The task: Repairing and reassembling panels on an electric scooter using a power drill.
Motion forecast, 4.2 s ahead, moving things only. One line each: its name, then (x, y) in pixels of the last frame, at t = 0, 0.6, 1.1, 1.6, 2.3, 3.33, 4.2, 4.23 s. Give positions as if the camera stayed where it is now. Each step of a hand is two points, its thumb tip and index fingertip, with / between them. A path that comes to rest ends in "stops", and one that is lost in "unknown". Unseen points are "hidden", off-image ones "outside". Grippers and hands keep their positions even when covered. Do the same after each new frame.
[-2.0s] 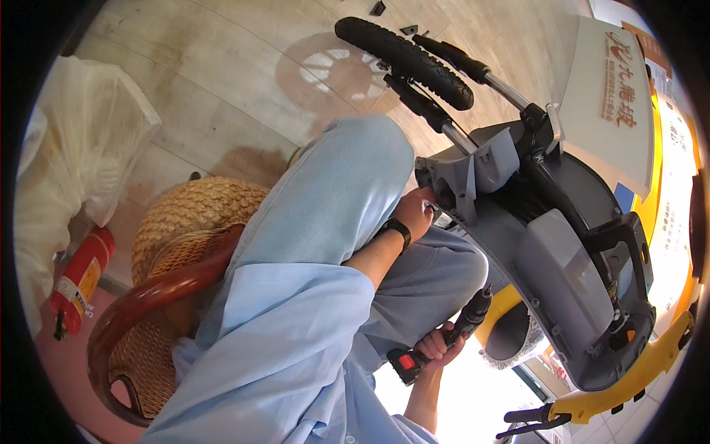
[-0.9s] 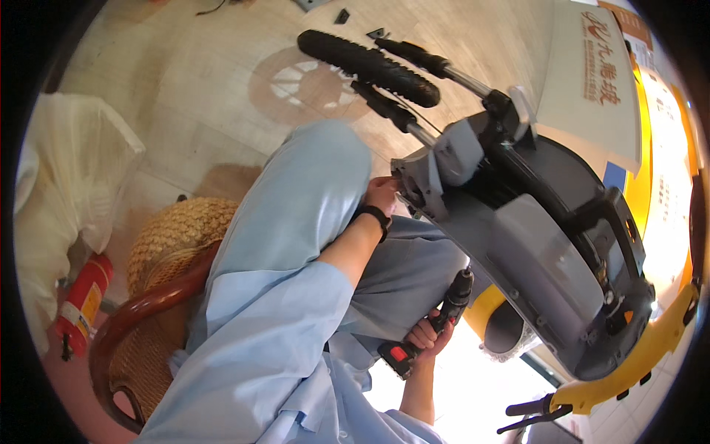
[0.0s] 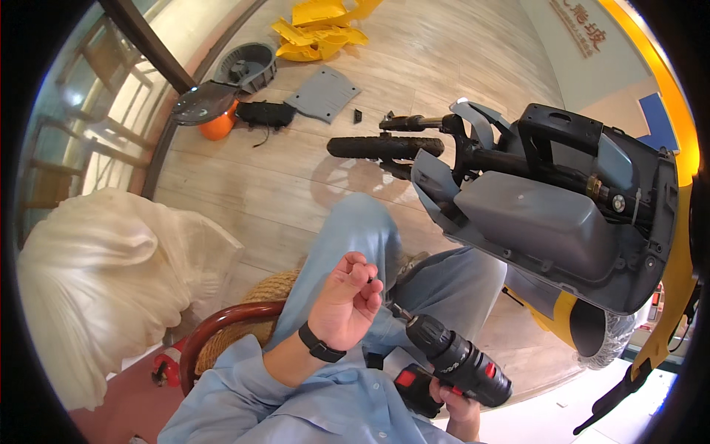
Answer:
black and red cordless drill: (453, 362) (433, 380) (434, 384) (433, 381) (429, 373) (423, 365) (361, 73) (347, 72)
small black screw: (369, 280) (384, 293) (384, 294) (387, 294) (388, 285) (371, 280) (281, 77) (267, 86)
left hand: (356, 270)/(358, 263) (370, 279)/(373, 284) (368, 283)/(375, 275) (375, 288)/(372, 268) (382, 278)/(383, 264) (366, 273)/(376, 259) (447, 243)/(454, 244) (440, 243)/(447, 242)
right hand: (436, 391)/(438, 365) (427, 380)/(436, 362) (427, 378)/(437, 360) (430, 376)/(438, 358) (434, 368)/(445, 350) (427, 369)/(438, 345) (356, 108)/(364, 111) (347, 96)/(356, 98)

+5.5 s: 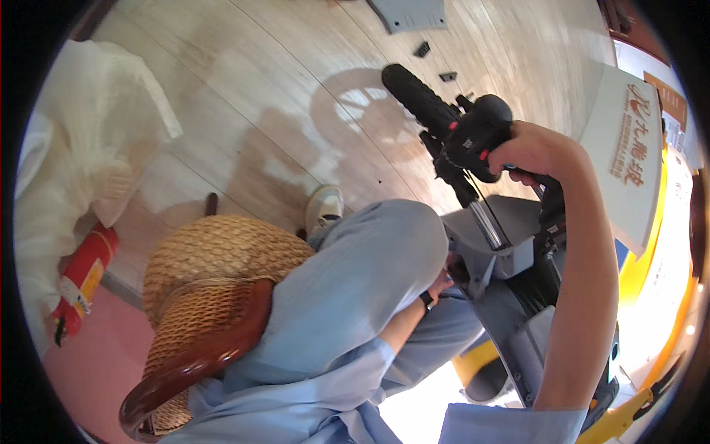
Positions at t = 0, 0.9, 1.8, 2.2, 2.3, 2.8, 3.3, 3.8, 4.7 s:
black and red cordless drill: (488, 139) (450, 408) (423, 385) (418, 380) (417, 379) (437, 389) (403, 376) (437, 393) (441, 414)
left hand: (450, 254)/(450, 253) (352, 395)/(347, 382) (354, 191)/(355, 188) (324, 192)/(322, 186) (285, 193)/(286, 186) (183, 263)/(175, 259) (103, 314)/(100, 312) (204, 195)/(227, 195) (518, 436)/(512, 414)
right hand: (501, 170)/(508, 168) (433, 427)/(435, 402) (417, 414)/(409, 406) (427, 408)/(421, 403) (429, 419)/(424, 414) (392, 409)/(384, 395) (403, 399)/(399, 382) (428, 415)/(412, 387) (417, 442)/(417, 409)

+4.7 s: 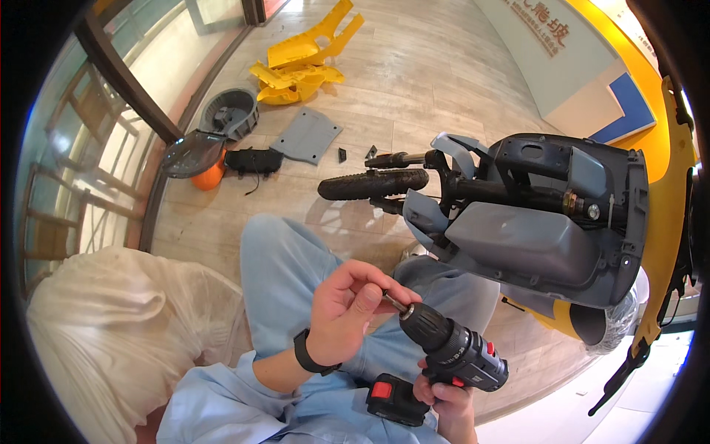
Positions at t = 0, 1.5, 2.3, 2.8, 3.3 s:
black and red cordless drill: (449, 355) (438, 367) (448, 226) (351, 124) (348, 139)
small black screw: (384, 293) (390, 281) (342, 149) (300, 149) hidden
left hand: (372, 288)/(383, 284) (376, 275)/(398, 273) (411, 242)/(416, 244) (424, 246)/(427, 246) (443, 257)/(442, 253)
right hand: (437, 391)/(420, 359) (419, 382)/(435, 366) (418, 269)/(430, 238) (347, 130)/(358, 129) (348, 146)/(357, 143)

